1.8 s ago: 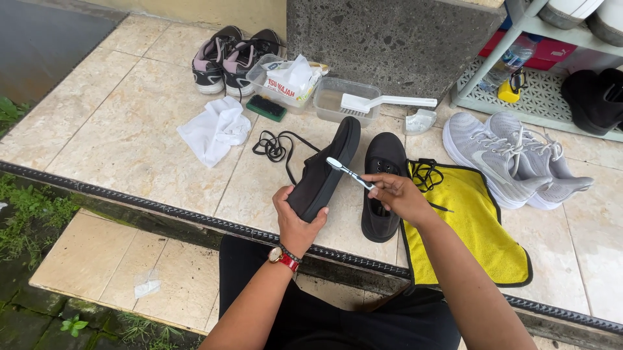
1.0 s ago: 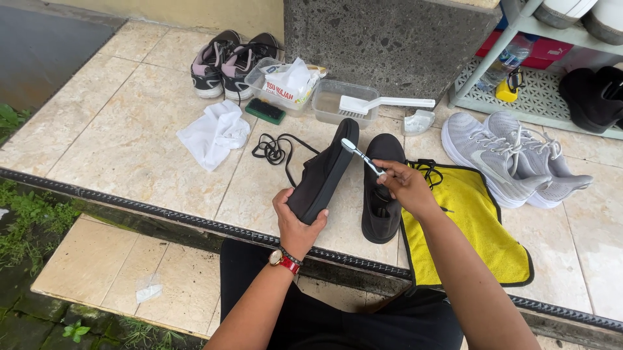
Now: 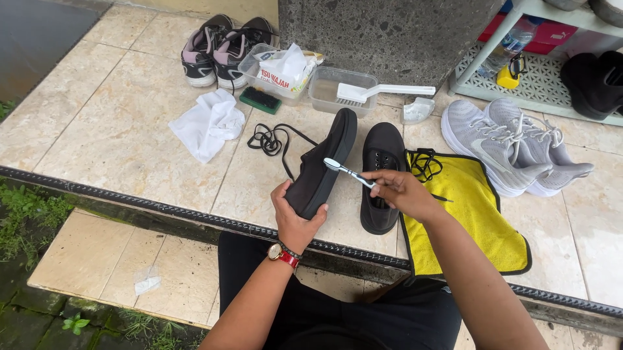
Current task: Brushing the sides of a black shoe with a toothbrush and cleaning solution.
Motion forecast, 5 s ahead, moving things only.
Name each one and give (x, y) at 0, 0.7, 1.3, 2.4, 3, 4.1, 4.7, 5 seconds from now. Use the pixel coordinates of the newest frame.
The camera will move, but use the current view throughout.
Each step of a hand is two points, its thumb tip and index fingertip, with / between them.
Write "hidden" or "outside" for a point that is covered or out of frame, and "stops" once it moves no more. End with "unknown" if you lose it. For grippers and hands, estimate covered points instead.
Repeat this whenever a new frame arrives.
white and blue toothbrush: (352, 174) (357, 155) (359, 150) (363, 157) (370, 142) (372, 132) (370, 131) (367, 139)
right hand: (376, 190)/(364, 176) (374, 173)/(367, 159) (377, 170)/(370, 153) (382, 175)/(375, 160) (388, 159)/(380, 145) (388, 149)/(382, 135) (386, 145)/(378, 132) (387, 152)/(377, 140)

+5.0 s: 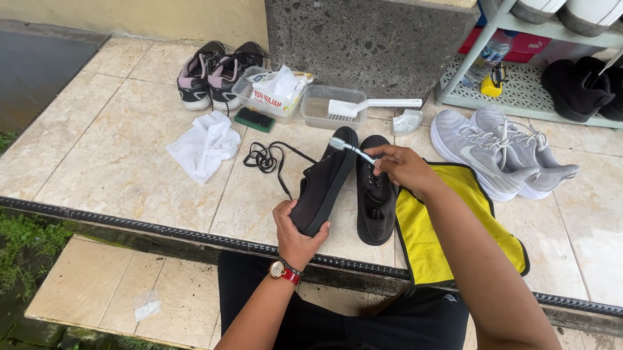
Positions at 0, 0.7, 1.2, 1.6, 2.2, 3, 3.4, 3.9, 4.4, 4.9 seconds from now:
white and blue toothbrush: (358, 153) (362, 142) (362, 142) (358, 148) (354, 161) (347, 169) (351, 156) (348, 163) (346, 167) (340, 177)
right hand: (378, 164)/(368, 153) (380, 155)/(371, 143) (380, 153)/(370, 142) (380, 160)/(369, 150) (371, 177)/(362, 166) (363, 187)/(355, 173) (368, 176)/(360, 161) (364, 179)/(357, 166) (362, 183)/(354, 170) (357, 191)/(348, 179)

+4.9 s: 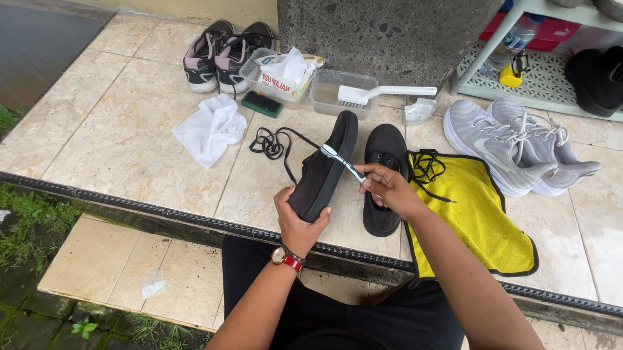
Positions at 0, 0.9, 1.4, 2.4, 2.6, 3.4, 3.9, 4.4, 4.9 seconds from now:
white and blue toothbrush: (348, 166) (348, 165) (346, 169) (349, 167) (340, 177) (338, 178) (338, 179) (337, 177) (352, 167)
right hand: (365, 181)/(356, 169) (367, 181)/(358, 168) (363, 184)/(355, 170) (361, 183)/(355, 168) (357, 191)/(348, 178) (354, 192)/(347, 181) (357, 193)/(348, 181) (355, 193)/(347, 181) (362, 184)/(356, 170)

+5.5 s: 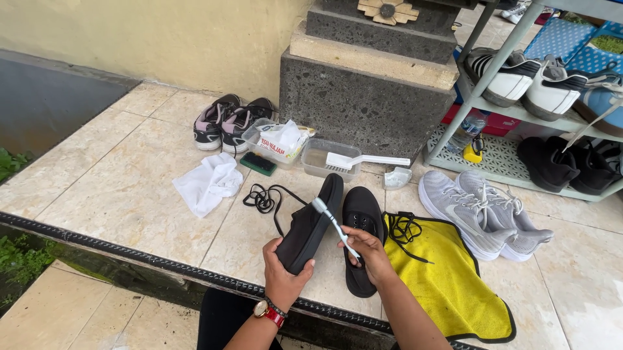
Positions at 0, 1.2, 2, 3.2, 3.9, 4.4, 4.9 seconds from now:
right hand: (348, 240)/(341, 227) (341, 245)/(335, 235) (345, 248)/(339, 234) (351, 253)/(349, 239) (365, 227)/(361, 228) (362, 222)/(359, 223) (355, 225)/(352, 225)

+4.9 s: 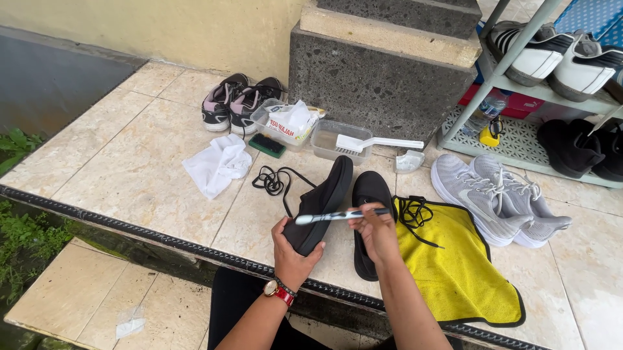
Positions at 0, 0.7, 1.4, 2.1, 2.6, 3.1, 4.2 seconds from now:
white and blue toothbrush: (343, 216) (339, 221) (343, 222) (357, 211) (339, 226) (341, 227) (349, 218)
right hand: (364, 208)/(362, 208) (364, 211)/(361, 213) (368, 214)/(366, 216) (385, 213)/(381, 213) (367, 216)/(364, 218) (368, 215)/(366, 218) (378, 215)/(375, 216)

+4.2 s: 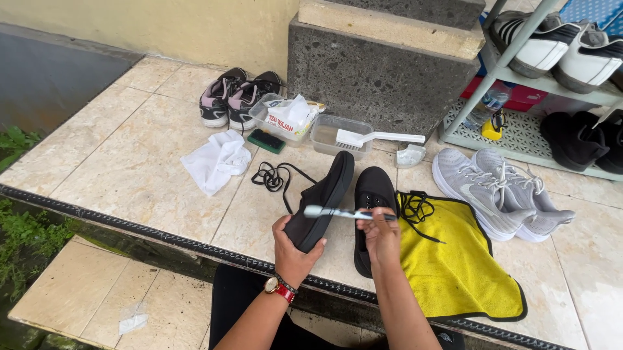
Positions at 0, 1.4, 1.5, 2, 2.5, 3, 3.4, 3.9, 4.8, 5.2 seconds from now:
white and blue toothbrush: (350, 214) (353, 220) (359, 211) (356, 216) (349, 221) (350, 207) (337, 219) (349, 210) (336, 223) (340, 222)
right hand: (380, 210)/(376, 211) (385, 212)/(379, 214) (391, 211)/(384, 213) (388, 212)/(383, 215) (381, 212)/(375, 214) (382, 210)/(373, 210) (368, 215)/(362, 215) (381, 212)/(371, 211) (362, 219)/(358, 220) (369, 217)/(364, 219)

